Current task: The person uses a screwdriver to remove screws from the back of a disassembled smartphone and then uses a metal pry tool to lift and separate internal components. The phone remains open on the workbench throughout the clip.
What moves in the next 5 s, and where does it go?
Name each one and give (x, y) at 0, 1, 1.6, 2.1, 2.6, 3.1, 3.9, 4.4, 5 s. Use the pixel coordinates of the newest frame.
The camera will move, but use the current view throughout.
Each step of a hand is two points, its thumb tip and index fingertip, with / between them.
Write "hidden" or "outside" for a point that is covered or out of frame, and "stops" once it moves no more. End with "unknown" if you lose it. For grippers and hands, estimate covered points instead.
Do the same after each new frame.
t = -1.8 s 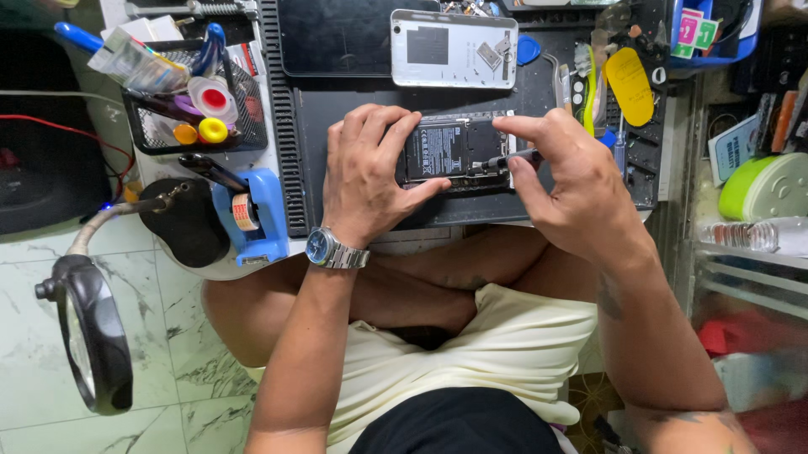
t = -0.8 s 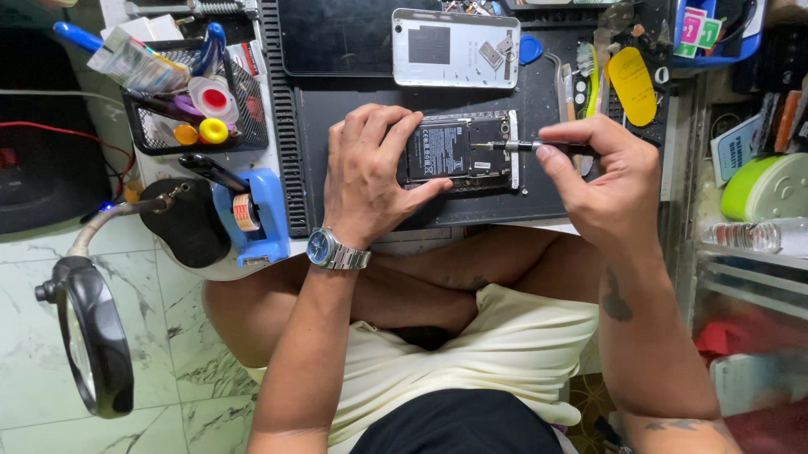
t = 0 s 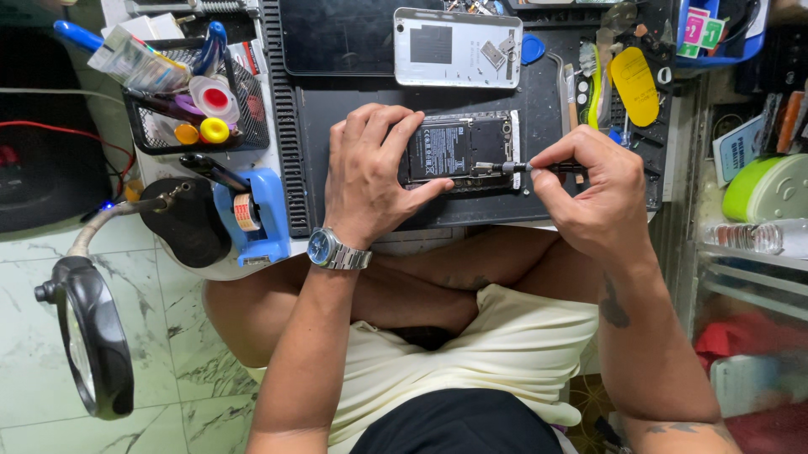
precision screwdriver: (530, 168) (530, 158) (515, 137) (520, 93) (509, 72) (517, 106) (529, 160) (542, 180) (544, 179)
right hand: (543, 166)/(537, 171) (534, 158)/(540, 158) (513, 158)/(517, 118) (499, 91)/(498, 85) (484, 59)/(482, 56) (469, 56)/(476, 55) (535, 170)/(512, 147) (536, 187)/(534, 179) (535, 182)/(537, 172)

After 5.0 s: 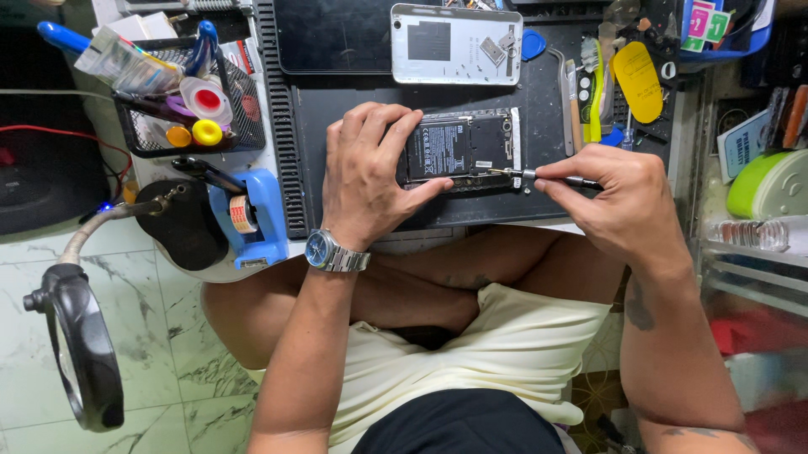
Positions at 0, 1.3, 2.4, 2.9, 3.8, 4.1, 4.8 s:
precision screwdriver: (545, 178) (533, 164) (542, 158) (554, 151) (534, 167) stops
right hand: (536, 182)/(537, 171) (525, 139)/(535, 116) (538, 144)/(546, 128) (558, 131)/(564, 124) (527, 152)/(533, 157) (513, 168)/(519, 132) (506, 171)/(518, 125)

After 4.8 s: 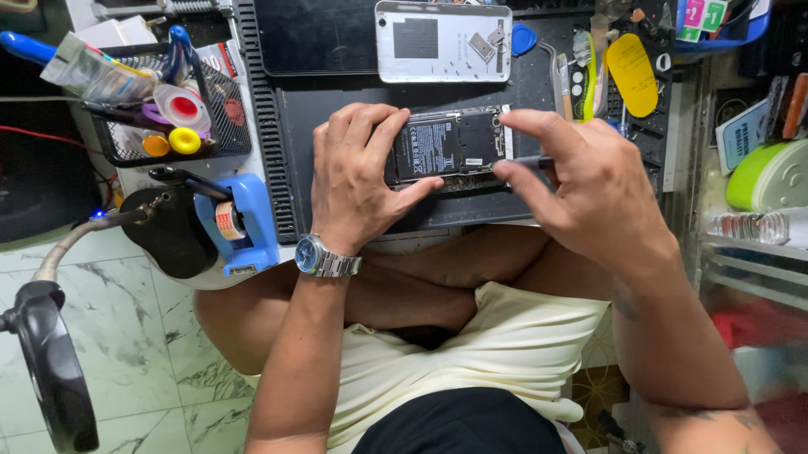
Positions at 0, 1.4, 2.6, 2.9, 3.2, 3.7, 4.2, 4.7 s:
right hand: (497, 171)/(508, 123) (505, 166)/(510, 134) (506, 177)/(490, 138) (510, 163)/(491, 135) (516, 147)/(503, 135) (518, 177)/(486, 125) (519, 140)/(513, 123) (518, 170)/(503, 114)

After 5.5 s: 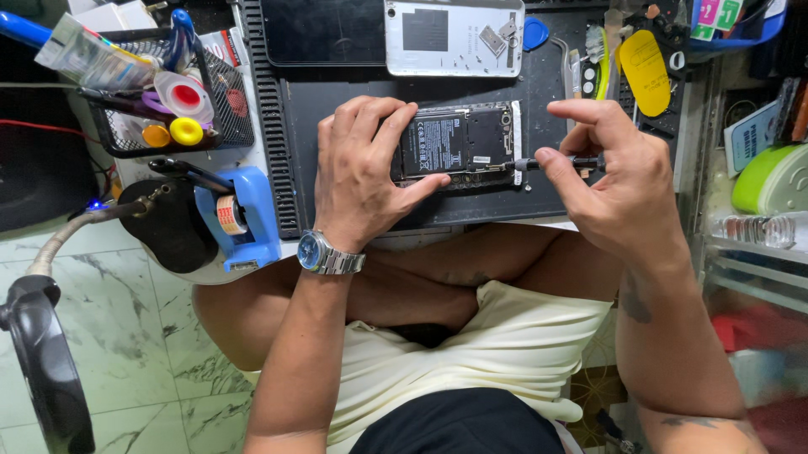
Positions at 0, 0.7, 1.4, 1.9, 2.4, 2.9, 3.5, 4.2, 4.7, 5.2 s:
right hand: (545, 151)/(555, 109) (548, 147)/(557, 106) (558, 142)/(567, 103) (560, 139)/(570, 100) (559, 139)/(571, 101) (563, 135)/(575, 100) (554, 150)/(567, 109) (554, 141)/(566, 116) (551, 157)/(564, 114) (551, 167)/(559, 118)

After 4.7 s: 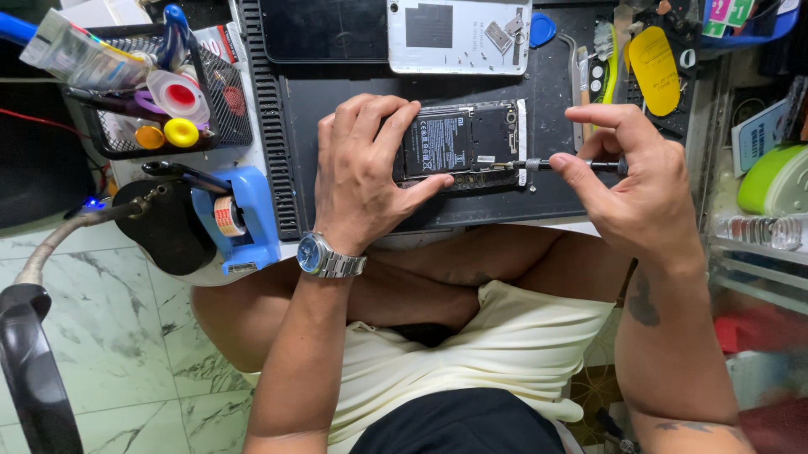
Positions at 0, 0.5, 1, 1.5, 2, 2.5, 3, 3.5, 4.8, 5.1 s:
right hand: (558, 158)/(572, 114) (558, 169)/(566, 118) (557, 173)/(561, 134) (556, 177)/(560, 145) (557, 180)/(560, 151) (541, 172)/(563, 157) (528, 158)/(525, 154) (526, 165)/(525, 161) (517, 157)/(521, 160) (509, 164)/(635, 95)

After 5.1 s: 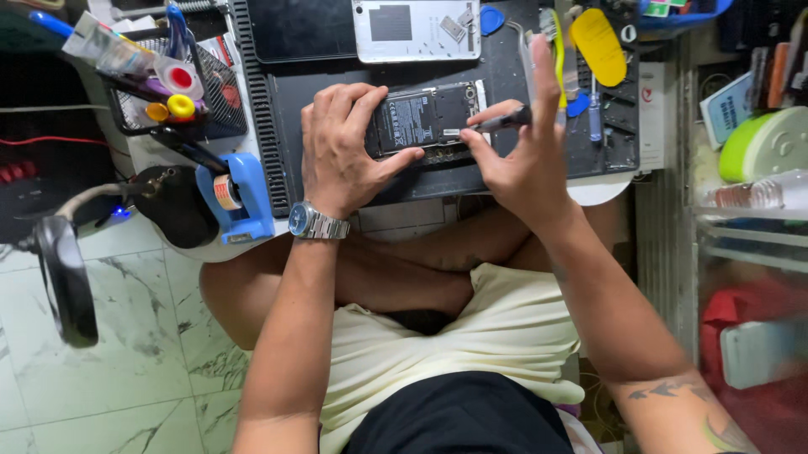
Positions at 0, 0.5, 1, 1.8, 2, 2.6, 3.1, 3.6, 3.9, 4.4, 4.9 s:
precision screwdriver: (499, 124) (497, 110) (499, 118) (504, 113) (486, 128) (474, 125) (465, 128) stops
right hand: (463, 129)/(541, 46) (467, 131)/(494, 73) (471, 135)/(518, 71) (484, 116)/(510, 97) (482, 123)/(497, 128) (478, 110)/(442, 61) (473, 120)/(436, 65) (470, 105)/(453, 90) (463, 107)/(453, 91) (480, 112)/(443, 74) (473, 101)/(450, 90)

